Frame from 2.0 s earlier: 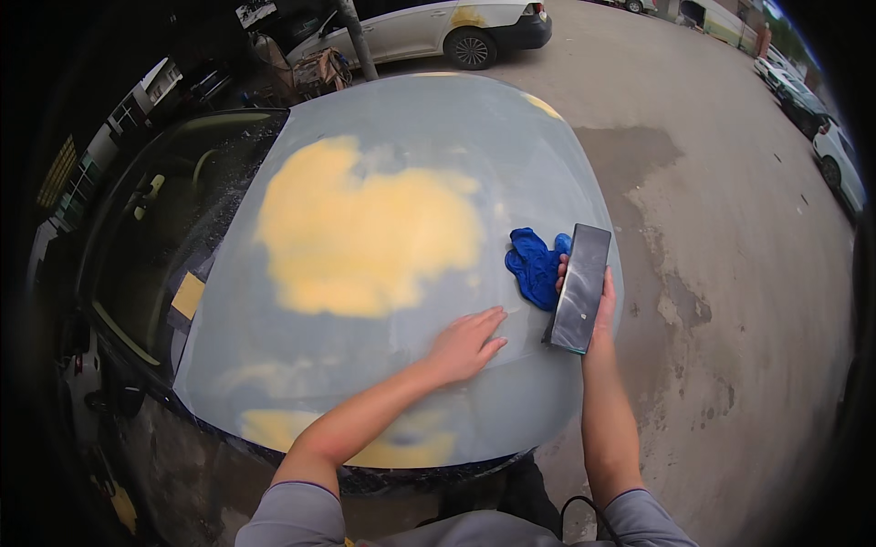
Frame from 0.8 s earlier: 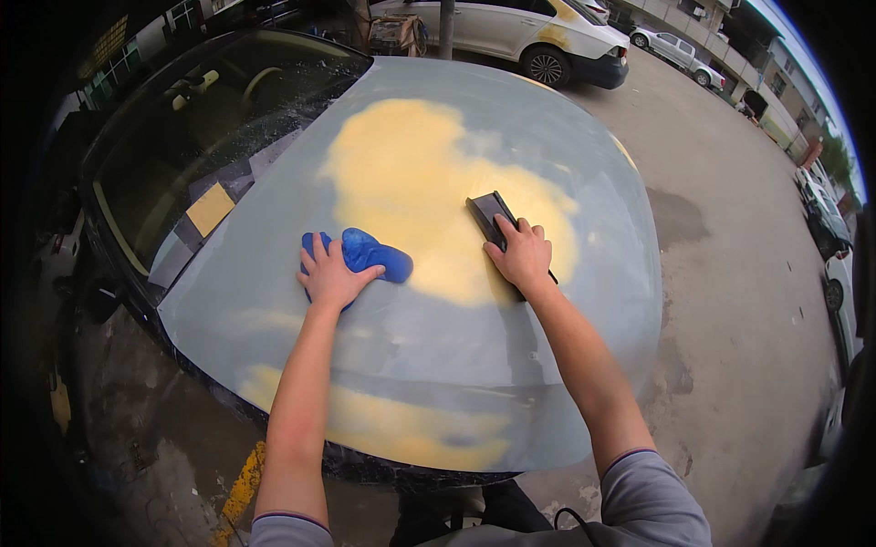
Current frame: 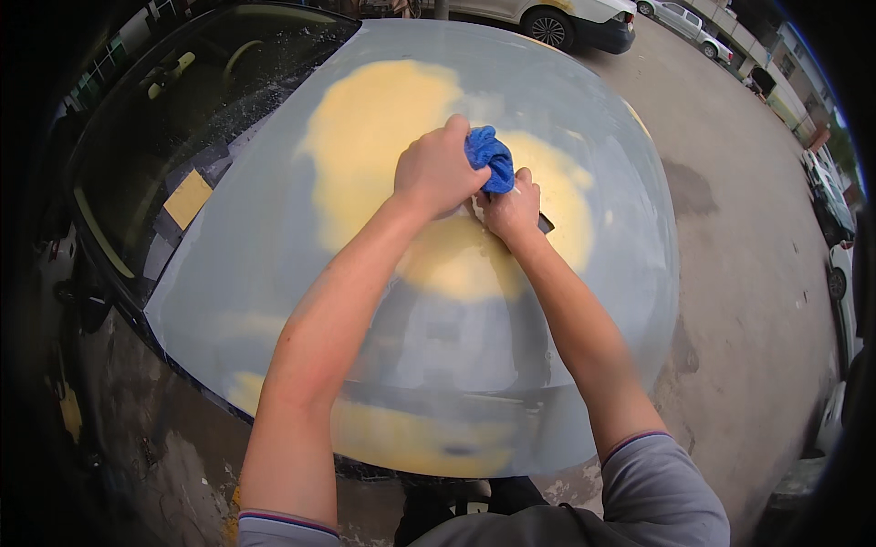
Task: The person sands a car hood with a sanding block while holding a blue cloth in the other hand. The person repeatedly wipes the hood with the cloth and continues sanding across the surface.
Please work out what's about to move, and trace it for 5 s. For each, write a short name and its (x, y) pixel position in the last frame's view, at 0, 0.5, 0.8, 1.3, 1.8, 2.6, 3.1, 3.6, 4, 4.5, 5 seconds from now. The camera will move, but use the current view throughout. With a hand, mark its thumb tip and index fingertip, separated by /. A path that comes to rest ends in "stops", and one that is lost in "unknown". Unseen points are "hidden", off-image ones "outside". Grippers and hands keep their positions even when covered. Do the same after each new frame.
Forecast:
blue cloth: (486, 159) (310, 193) (325, 186) (311, 190) (306, 193) (318, 184) (318, 179) (323, 178) (310, 185) stops
black sanding block: (515, 208) (475, 252) (509, 182) (496, 212) (477, 186) (473, 152) (455, 157) (457, 154) (444, 204) (438, 187) (459, 150)
left hand: (480, 171)/(458, 145) (321, 210)/(302, 189) (331, 205)/(314, 186) (318, 202)/(301, 186) (315, 207)/(297, 191) (327, 196)/(310, 180) (325, 190)/(308, 174) (332, 189)/(315, 173) (320, 196)/(304, 181) stops
right hand: (471, 202)/(476, 185) (462, 268)/(458, 240) (492, 184)/(492, 162) (482, 222)/(480, 198) (460, 197)/(459, 172) (452, 157)/(455, 138) (437, 164)/(435, 144) (442, 162)/(437, 140) (437, 221)/(423, 197) (428, 200)/(416, 177) (444, 159)/(437, 137)

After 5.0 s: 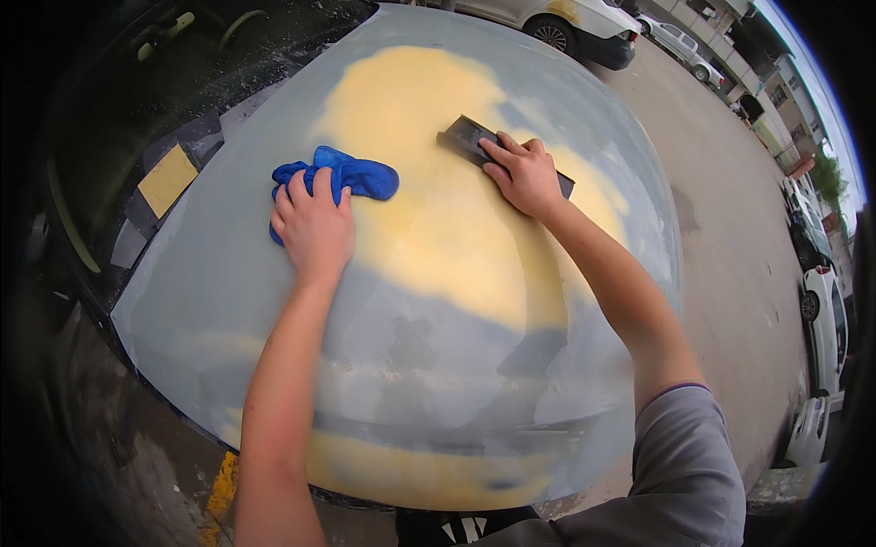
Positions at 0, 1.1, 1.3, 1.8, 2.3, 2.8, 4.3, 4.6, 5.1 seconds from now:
blue cloth: (333, 178) (348, 173) (317, 189) (316, 186) (318, 187) (326, 183) (345, 174) (306, 187) (314, 186)
black sanding block: (505, 160) (525, 134) (486, 250) (490, 226) (511, 209) (544, 196) (613, 175) (594, 274) (564, 281)
left hand: (341, 193)/(322, 171) (353, 188)/(333, 165) (326, 204)/(306, 184) (325, 204)/(305, 182) (325, 202)/(306, 181) (327, 199)/(309, 177) (342, 186)/(325, 163) (304, 204)/(286, 183) (315, 204)/(296, 182)
right hand: (488, 168)/(483, 142) (503, 129)/(505, 112) (469, 269)/(460, 234) (475, 241)/(466, 210) (500, 222)/(490, 194) (530, 205)/(528, 178) (599, 180)/(599, 160) (579, 296)/(578, 267) (547, 292)/(545, 260)

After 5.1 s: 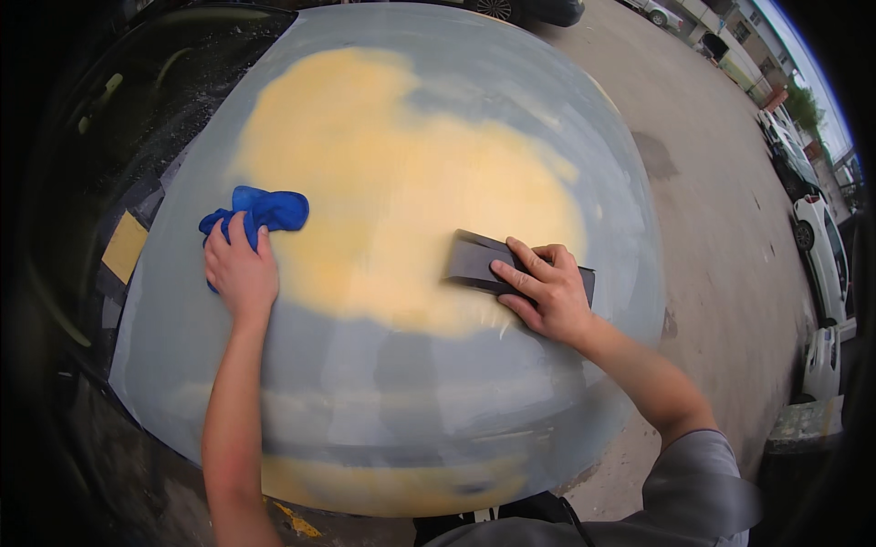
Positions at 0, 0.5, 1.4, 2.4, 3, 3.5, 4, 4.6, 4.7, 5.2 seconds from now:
blue cloth: (255, 215) (254, 214) (279, 197) (283, 193) (279, 197) (280, 195) (280, 196) (263, 209) stops
black sanding block: (520, 272) (482, 270) (455, 132) (505, 119) (520, 132) (543, 119) (559, 126) (546, 194) (540, 220) (543, 193)
left hand: (258, 232)/(237, 215) (261, 228)/(240, 212) (289, 210)/(268, 194) (290, 207)/(267, 189) (282, 214)/(260, 196) (282, 212)/(260, 193) (274, 217)/(253, 198) (272, 221)/(252, 202) (262, 226)/(242, 208) (262, 225)/(242, 208)
right hand: (503, 286)/(494, 254) (467, 274)/(448, 245) (426, 136)/(425, 108) (482, 122)/(479, 97) (499, 145)/(495, 117) (524, 128)/(523, 103) (535, 141)/(530, 114) (546, 188)/(540, 156) (539, 226)/(530, 191) (535, 209)/(527, 176)

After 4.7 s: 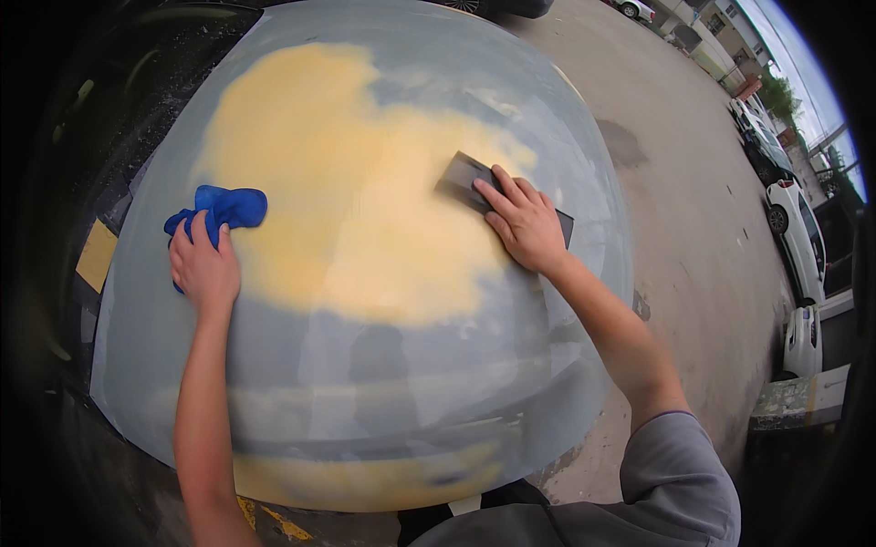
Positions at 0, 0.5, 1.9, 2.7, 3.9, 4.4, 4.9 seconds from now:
blue cloth: (216, 212) (220, 207) (235, 197) (219, 213) stops
black sanding block: (505, 204) (508, 177) (421, 103) (406, 229) (467, 218) (490, 240) (508, 231)
left hand: (226, 223)/(206, 206) (225, 222)/(206, 206) (245, 212)/(223, 194) (233, 222)/(211, 206) (224, 225)/(202, 209) stops
right hand: (504, 211)/(493, 175) (499, 193)/(490, 160) (405, 113)/(399, 89) (395, 237)/(378, 205) (457, 221)/(437, 191) (481, 247)/(458, 218) (496, 231)/(479, 199)

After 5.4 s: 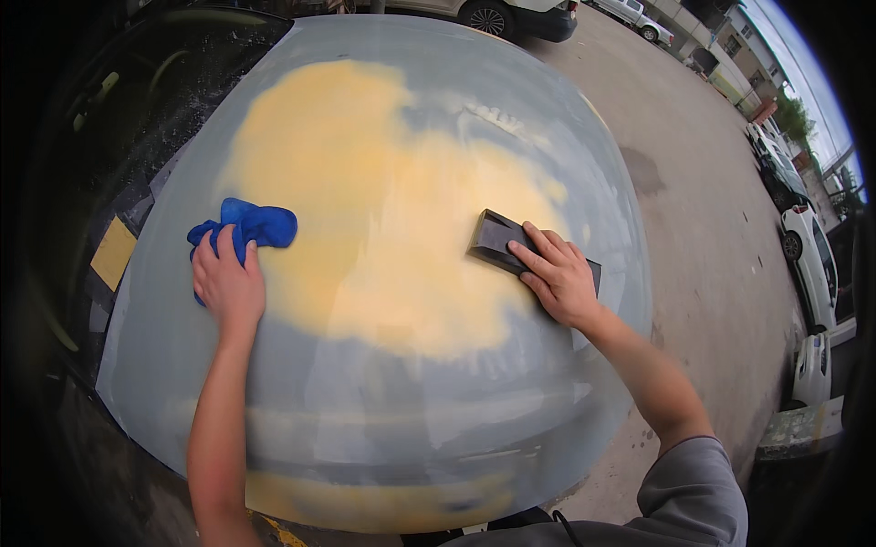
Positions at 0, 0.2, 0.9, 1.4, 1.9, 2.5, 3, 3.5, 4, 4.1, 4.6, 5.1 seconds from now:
blue cloth: (242, 228) (271, 212) (256, 223) (249, 208) (486, 91) (310, 195) (318, 193) (311, 199) (307, 195) (277, 214) (282, 209) (273, 201)
black sanding block: (535, 257) (540, 142) (529, 199) (523, 242) (520, 256) (540, 145) (543, 139) (534, 160) (522, 153) (513, 254) (505, 283) (454, 257)
left hand: (249, 245)/(229, 225) (268, 231)/(248, 212) (260, 238)/(239, 220) (263, 221)/(222, 205) (492, 103)/(468, 89) (310, 215)/(286, 187) (313, 215)/(291, 188) (304, 221)/(280, 196) (305, 215)/(281, 188) (285, 229)/(260, 204) (285, 223)/(262, 201) (276, 210)/(252, 195)
right hand: (524, 259)/(511, 228) (521, 151)/(515, 128) (518, 214)/(508, 184) (509, 255)/(499, 224) (499, 257)/(488, 227) (520, 156)/(512, 132) (522, 147)/(515, 126) (514, 171)/(505, 147) (508, 163)/(499, 139) (501, 256)/(485, 228) (491, 274)/(474, 244) (437, 262)/(424, 230)

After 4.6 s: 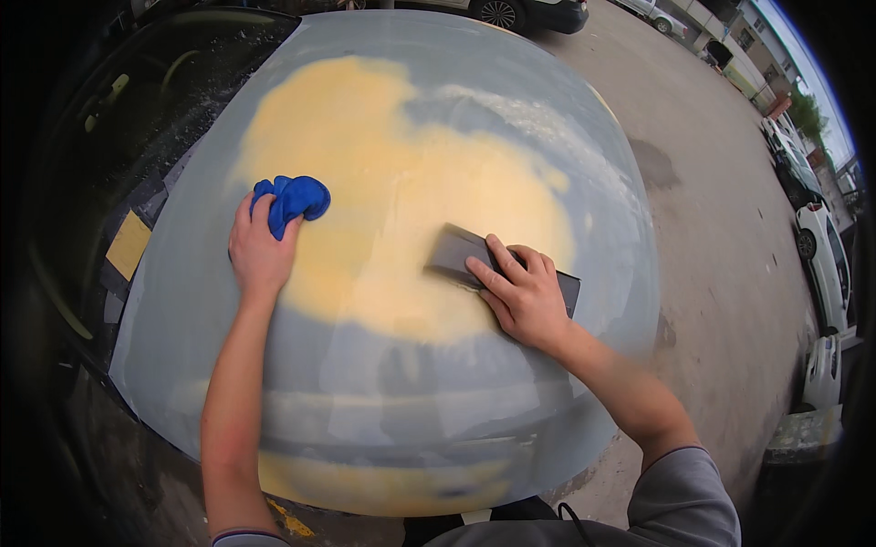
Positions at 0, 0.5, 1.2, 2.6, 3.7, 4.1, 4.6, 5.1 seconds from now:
blue cloth: (290, 201) (281, 193) (285, 184) (277, 189) (273, 192) (284, 185) stops
black sanding block: (502, 273) (455, 247) (436, 256) (486, 242) (540, 271) (541, 202) (488, 188) (459, 173)
left hand: (294, 215)/(271, 194) (285, 202)/(261, 188) (289, 191)/(262, 180) (286, 198)/(259, 185) (277, 202)/(251, 188) (289, 194)/(262, 180) (293, 193)/(266, 181) (298, 188)/(268, 176)
right hand: (490, 265)/(473, 236) (439, 252)/(426, 221) (420, 261)/(400, 233) (479, 250)/(464, 221) (524, 273)/(513, 244) (532, 212)/(524, 185) (471, 195)/(467, 166) (437, 183)/(429, 155)

